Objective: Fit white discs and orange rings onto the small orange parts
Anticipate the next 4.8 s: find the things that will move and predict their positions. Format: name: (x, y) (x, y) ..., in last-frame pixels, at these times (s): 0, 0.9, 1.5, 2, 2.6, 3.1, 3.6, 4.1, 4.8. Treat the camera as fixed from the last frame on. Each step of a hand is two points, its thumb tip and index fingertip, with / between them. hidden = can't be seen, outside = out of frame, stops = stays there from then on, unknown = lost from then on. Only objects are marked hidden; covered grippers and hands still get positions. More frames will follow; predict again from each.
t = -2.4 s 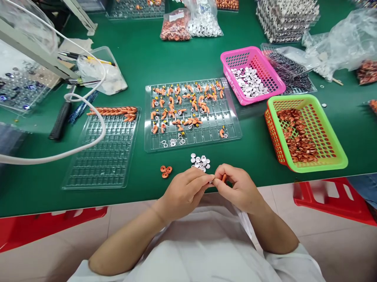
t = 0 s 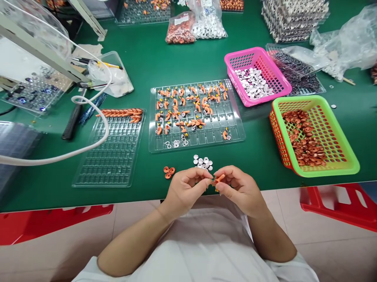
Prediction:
small orange curved part: (220, 179) (225, 186) hidden hidden hidden hidden hidden (227, 180) hidden
white disc: (213, 180) (215, 187) (216, 183) (221, 180) (218, 180) (205, 187) (216, 184) (221, 180) (215, 181)
orange ring: (170, 172) (170, 172) (170, 172) (165, 170) hidden hidden (210, 172) (211, 177) (213, 181)
left hand: (212, 180)/(212, 180) (211, 188)/(217, 177) (209, 188)/(213, 168) (166, 170)/(171, 165) (170, 161)/(172, 165) (203, 170)/(207, 170) (212, 175)/(213, 170) (215, 182)/(214, 178) (212, 185)/(219, 180)
right hand: (217, 185)/(215, 178) (219, 192)/(217, 189) (222, 186)/(216, 186) (225, 181)/(223, 183) (221, 182)/(219, 183) (212, 191)/(203, 192) (220, 187)/(217, 187) (223, 179)/(223, 182) (217, 179)/(217, 184)

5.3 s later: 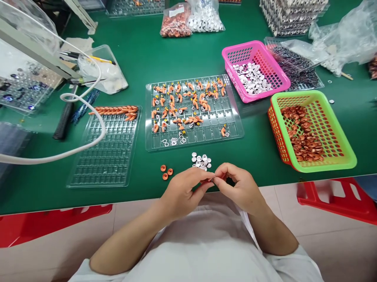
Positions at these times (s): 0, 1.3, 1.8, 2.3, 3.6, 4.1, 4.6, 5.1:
orange ring: (209, 180) (210, 180) (207, 181) (206, 181) (210, 187) (208, 192) (208, 180) (213, 179)
left hand: (210, 182)/(217, 178) (211, 184)/(213, 177) (210, 183)/(211, 177) (208, 183)/(214, 178) (212, 189)/(219, 186) (210, 196)/(215, 193) (209, 184)/(216, 178) (204, 183)/(217, 179)
right hand: (215, 179)/(216, 182) (214, 179)/(216, 182) (213, 179)/(216, 183) (213, 180)/(212, 185) (216, 186)/(210, 187) (213, 191)/(209, 194) (214, 181)/(211, 182) (212, 181)/(212, 184)

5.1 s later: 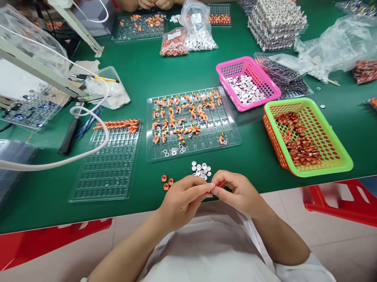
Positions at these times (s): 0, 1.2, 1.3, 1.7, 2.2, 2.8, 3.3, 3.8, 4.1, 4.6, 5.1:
small orange curved part: (220, 185) (223, 185) (223, 184) (223, 184) (224, 183) (224, 184) (224, 184) (223, 184) (222, 185) (217, 182) (217, 178)
left hand: (204, 192)/(216, 188) (207, 190)/(218, 187) (208, 190)/(218, 186) (207, 189)/(217, 184) (211, 188)/(214, 182) (210, 189)/(216, 182) (209, 189)/(218, 183) (209, 189)/(218, 182) (209, 189)/(218, 183) (210, 186)/(211, 180) (216, 188)/(214, 186)
right hand: (211, 189)/(212, 192) (211, 189)/(216, 193) (211, 187)/(216, 192) (211, 185)/(216, 191) (214, 185)/(218, 192) (212, 186)/(218, 192) (213, 185)/(219, 191) (212, 185)/(218, 192) (212, 186)/(216, 192) (212, 185)/(211, 185) (213, 183)/(211, 174)

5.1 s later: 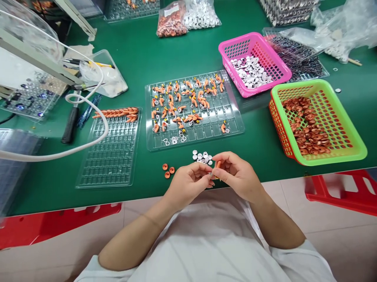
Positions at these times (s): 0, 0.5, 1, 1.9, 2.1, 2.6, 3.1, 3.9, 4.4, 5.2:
small orange curved part: (218, 166) (217, 166) (214, 168) (218, 172) (218, 173) (217, 174) (220, 180) (218, 191) (217, 176) (220, 173)
orange ring: (211, 176) (211, 176) (209, 179) (210, 174) (210, 175) (213, 175) hidden hidden (211, 171) (211, 169)
left hand: (217, 177)/(215, 174) (214, 180)/(215, 176) (208, 180)/(213, 178) (209, 175)/(213, 174) (211, 174)/(215, 173) (213, 180)/(223, 171) (213, 187)/(223, 179) (217, 190)/(224, 194) (214, 174)/(217, 169) (212, 170)/(215, 166)
right hand: (214, 171)/(212, 162) (212, 170)/(211, 162) (210, 171)/(209, 165) (218, 177)/(214, 170) (218, 175)/(217, 176) (219, 174)/(218, 179) (216, 183)/(215, 185) (215, 188)/(213, 192) (219, 185)/(216, 167) (224, 177)/(220, 168)

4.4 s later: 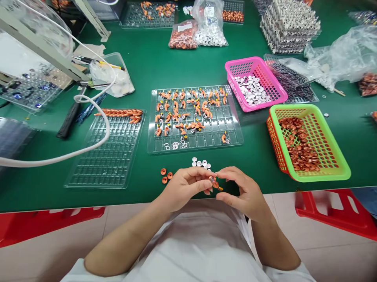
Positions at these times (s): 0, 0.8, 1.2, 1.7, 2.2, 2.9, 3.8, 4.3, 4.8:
orange ring: (211, 179) (210, 177) (210, 178) (209, 177) (206, 178) (211, 176) (211, 196) (209, 199) (209, 200)
left hand: (213, 183)/(216, 178) (212, 179)/(214, 175) (213, 180)/(214, 174) (213, 177)/(215, 173) (211, 178)/(210, 176) (215, 178)/(214, 171) (216, 190)/(218, 186) (215, 188)/(215, 188) (218, 190)/(214, 189)
right hand: (217, 195)/(216, 176) (222, 187)/(219, 178) (223, 187)/(218, 185) (224, 190)/(219, 188) (216, 194)/(214, 178) (219, 182)/(216, 179) (223, 188)/(221, 184) (222, 189)/(221, 186) (221, 191)/(214, 189)

